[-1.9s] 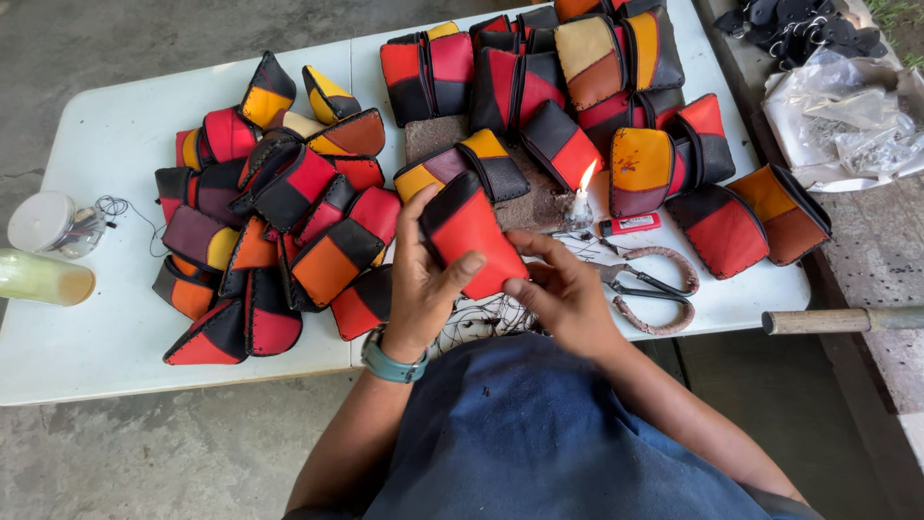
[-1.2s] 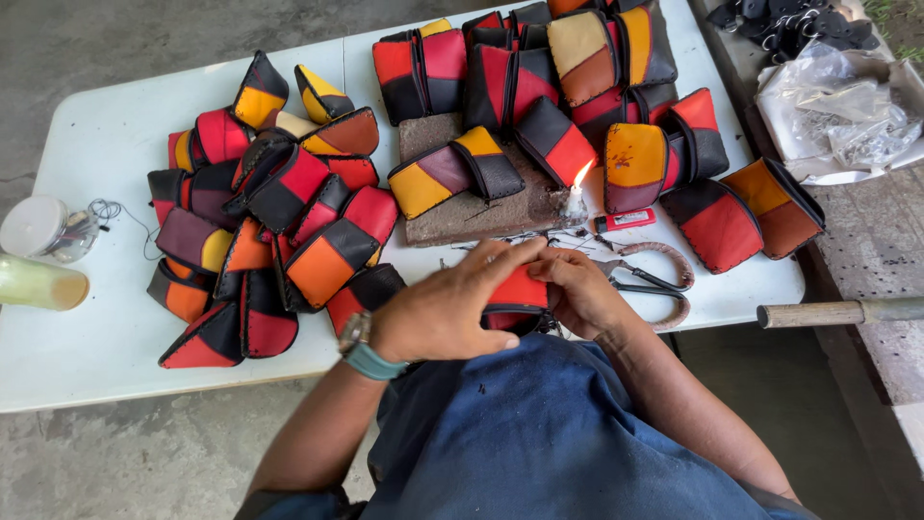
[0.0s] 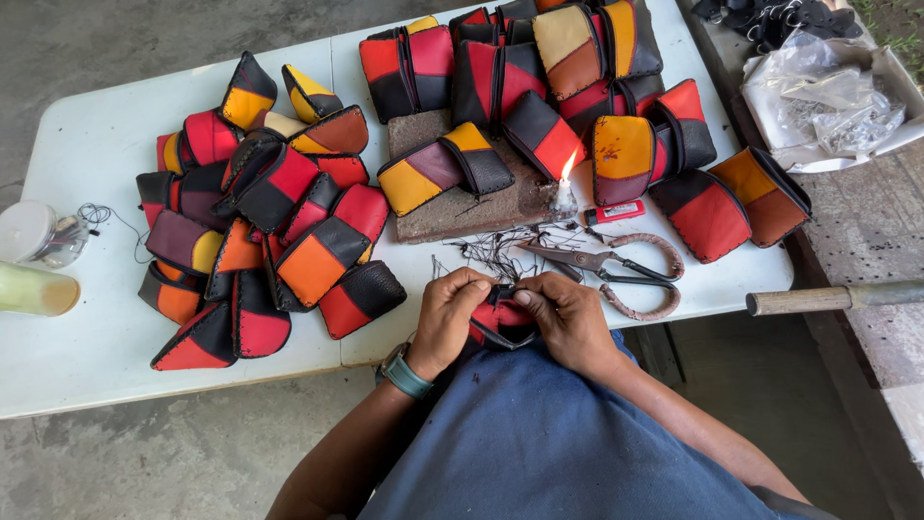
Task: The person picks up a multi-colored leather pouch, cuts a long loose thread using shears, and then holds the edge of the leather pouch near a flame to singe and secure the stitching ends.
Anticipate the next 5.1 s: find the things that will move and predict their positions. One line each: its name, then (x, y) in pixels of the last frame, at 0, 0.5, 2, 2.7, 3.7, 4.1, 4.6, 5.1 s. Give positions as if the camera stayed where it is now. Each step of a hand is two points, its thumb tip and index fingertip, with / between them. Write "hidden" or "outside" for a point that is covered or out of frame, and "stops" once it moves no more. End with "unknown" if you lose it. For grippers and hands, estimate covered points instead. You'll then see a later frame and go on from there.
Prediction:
red and black leather pouch: (501, 316) (501, 329) (479, 270) (492, 276) (486, 274) (487, 276) (493, 278) (488, 259)
shears with wrapped handles: (606, 266) (606, 266) (620, 296) (577, 310) (570, 307) (571, 310) (573, 310) (629, 302)
left hand: (484, 284)/(497, 289) (489, 285)/(496, 298) (470, 218)/(491, 234) (503, 221)/(517, 243) (499, 221)/(505, 240) (498, 218)/(511, 244) (504, 221)/(516, 246) (481, 212)/(499, 215)
right hand: (520, 297)/(518, 292) (505, 318)/(501, 291) (616, 346)/(634, 318) (567, 330)/(563, 325) (558, 334)/(553, 334) (553, 337)/(556, 339) (553, 332)/(563, 339) (626, 327)/(639, 299)

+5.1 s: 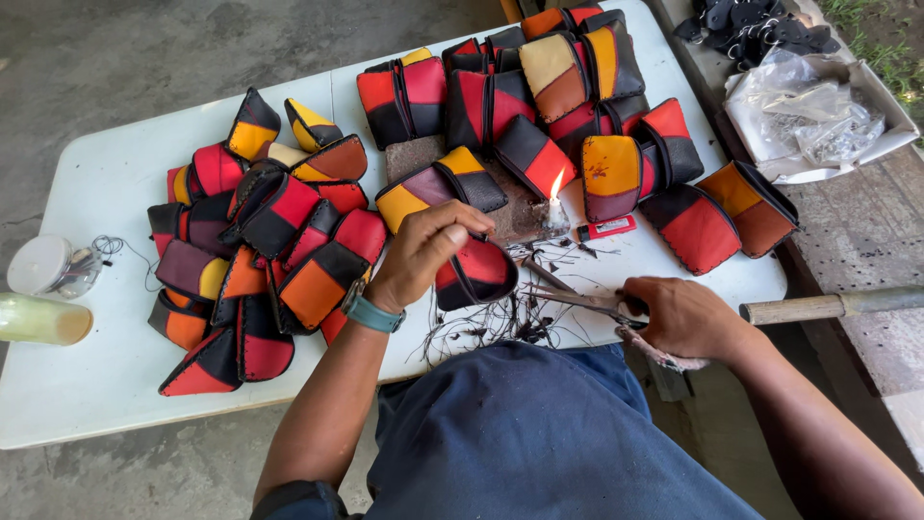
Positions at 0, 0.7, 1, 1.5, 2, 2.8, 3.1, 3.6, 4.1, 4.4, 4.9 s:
red and black leather pouch: (475, 273) (509, 271) (514, 263) (517, 257) (507, 266) (492, 256) (496, 266) (498, 280) (505, 264) (514, 255) (512, 233)
shears with wrapped handles: (614, 311) (634, 287) stops
left hand: (466, 229)/(485, 230) (489, 266)/(541, 216) (511, 312)/(516, 222) (507, 290)/(505, 254) (508, 276)/(483, 243) (465, 241)/(451, 247) (493, 264)/(438, 200) (515, 265)/(506, 258) (515, 287)/(512, 239) (511, 291)/(511, 229) (517, 253)/(529, 226)
right hand: (618, 336)/(631, 308) (556, 268)/(537, 244) (551, 262)/(546, 233) (561, 285)/(557, 234) (543, 291)/(551, 240) (510, 323)/(549, 238) (520, 310)/(536, 247) (514, 308)/(530, 247) (514, 299)/(535, 240) (518, 281)/(535, 241) (523, 259)/(538, 229)

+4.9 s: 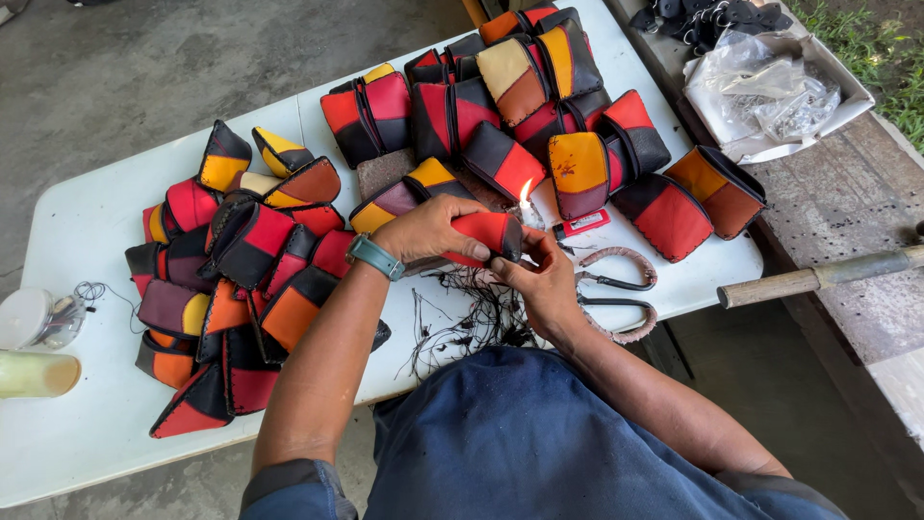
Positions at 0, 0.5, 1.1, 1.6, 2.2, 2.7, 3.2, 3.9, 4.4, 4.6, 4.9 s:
red and black leather pouch: (484, 238) (490, 230) (493, 226) (491, 229) (486, 255) (482, 240) (481, 253) (486, 244) (483, 248) (477, 250) (469, 252)
left hand: (489, 258)/(499, 230) (489, 250)/(510, 211) (493, 246)/(518, 209) (491, 250)/(513, 214) (476, 277)/(497, 247) (481, 264)/(454, 178) (480, 278)/(469, 211) (497, 261)/(489, 206) (505, 274)/(484, 208) (498, 276)/(474, 207) (483, 274)/(476, 215)
right hand: (497, 264)/(510, 232) (498, 260)/(512, 226) (502, 255)/(516, 225) (499, 258)/(515, 226) (489, 290)/(519, 228) (492, 288)/(529, 221) (482, 291)/(513, 228) (487, 279)/(510, 230) (484, 284)/(499, 231) (484, 287)/(500, 234) (481, 294)/(508, 230)

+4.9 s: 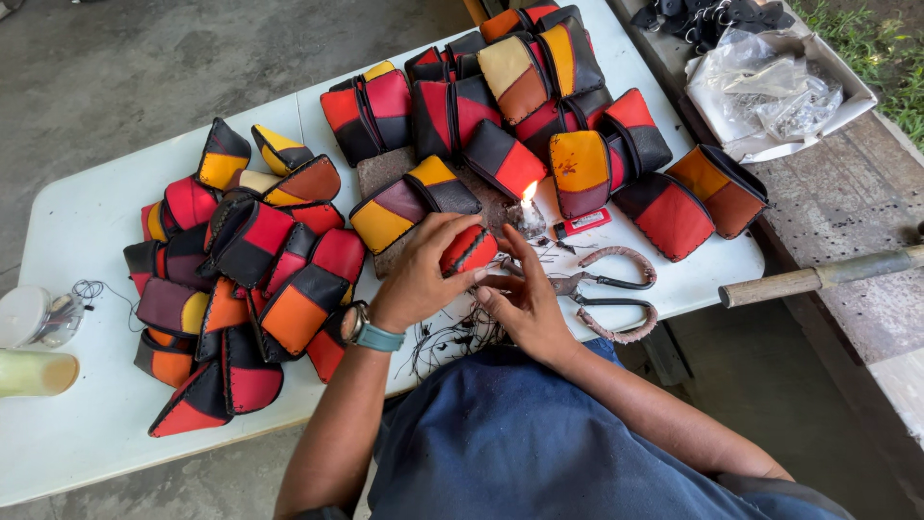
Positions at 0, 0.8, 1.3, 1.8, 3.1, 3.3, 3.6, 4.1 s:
red and black leather pouch: (469, 251) (474, 243) (488, 235) (493, 222) (494, 215) (495, 215) (488, 231) (481, 266)
left hand: (484, 274)/(477, 214) (484, 277)/(477, 222) (490, 264)/(498, 231) (489, 252)/(501, 225) (495, 241)/(514, 209) (494, 241)/(514, 211) (487, 261)/(499, 214) (464, 275)/(491, 239)
right hand: (481, 294)/(509, 230) (496, 265)/(494, 238) (494, 265)/(501, 226) (498, 248)/(497, 220) (505, 237)/(503, 214) (506, 237)/(505, 212) (496, 263)/(504, 216) (513, 242)/(493, 230)

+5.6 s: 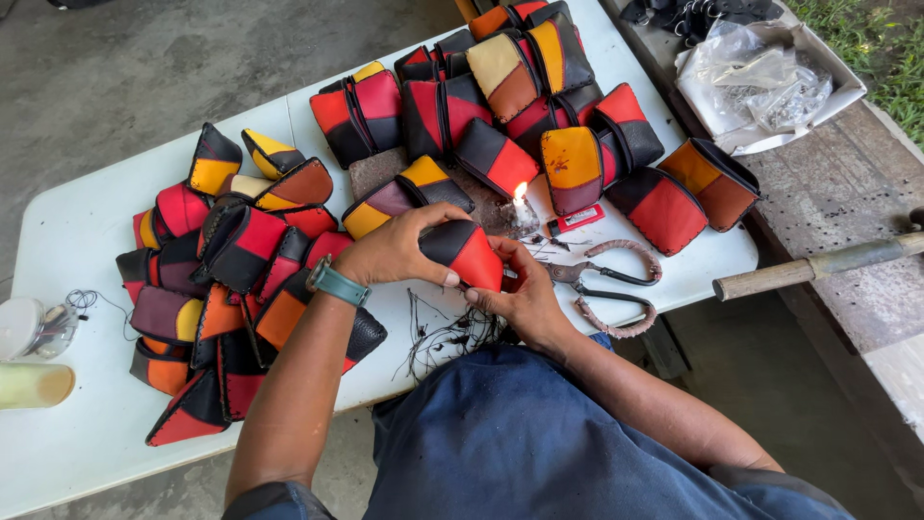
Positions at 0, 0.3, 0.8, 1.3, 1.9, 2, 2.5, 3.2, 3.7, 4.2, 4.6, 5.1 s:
red and black leather pouch: (465, 253) (474, 243) (489, 235) (488, 233) (490, 232) (489, 232) (485, 248) (463, 257) (462, 268) (451, 253) (438, 255) (439, 262)
left hand: (453, 284)/(469, 226) (465, 262)/(477, 233) (485, 245)/(501, 222) (484, 241)/(504, 217) (484, 242)/(503, 217) (485, 242)/(505, 216) (473, 255)/(490, 228) (438, 205)/(463, 207) (454, 315)/(459, 236) (409, 244)/(428, 228) (448, 269)/(419, 215) (432, 285)/(414, 205)
right hand: (467, 296)/(483, 243) (480, 273)/(491, 234) (494, 255)/(503, 229) (498, 250)/(503, 225) (496, 249)/(504, 223) (497, 250)/(504, 223) (488, 278)/(499, 234) (480, 296)/(489, 241) (480, 300)/(486, 246) (485, 291)/(487, 232) (472, 306)/(486, 234) (474, 316)/(503, 222)

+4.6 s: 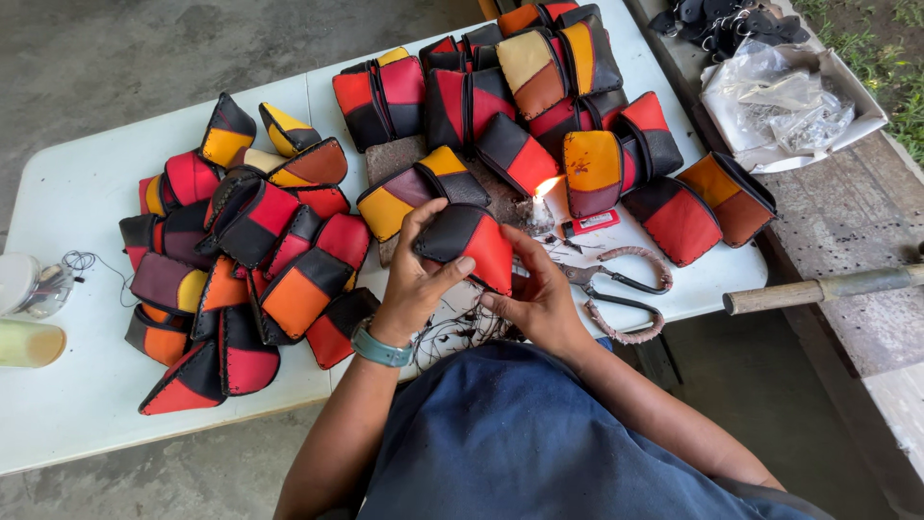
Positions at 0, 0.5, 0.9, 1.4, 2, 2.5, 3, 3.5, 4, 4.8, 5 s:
red and black leather pouch: (466, 246) (470, 252) (473, 260) (472, 276) hidden hidden (272, 253) stops
yellow and purple leather pouch: (394, 202) (394, 202) (394, 202) (394, 202) (394, 202) (394, 202) (405, 206) (440, 269) (489, 292) (505, 306) (511, 328)
left hand: (470, 261)/(444, 205) (455, 276)/(442, 194) (480, 275)/(472, 214) (496, 292)/(458, 230) (333, 234)/(336, 196) (289, 247)/(302, 206) (411, 246)/(400, 172) (427, 301)/(424, 238) (480, 342)/(466, 229) (488, 327)/(486, 308) (489, 339)/(495, 314)
right hand: (487, 301)/(507, 231) (491, 311)/(529, 220) (481, 307)/(500, 229) (496, 288)/(491, 276) (488, 301)/(489, 296) (483, 307)/(487, 305) (491, 308)/(495, 306) (494, 317)/(503, 256) (493, 334)/(504, 259) (555, 326)/(516, 257) (570, 352)/(510, 287)

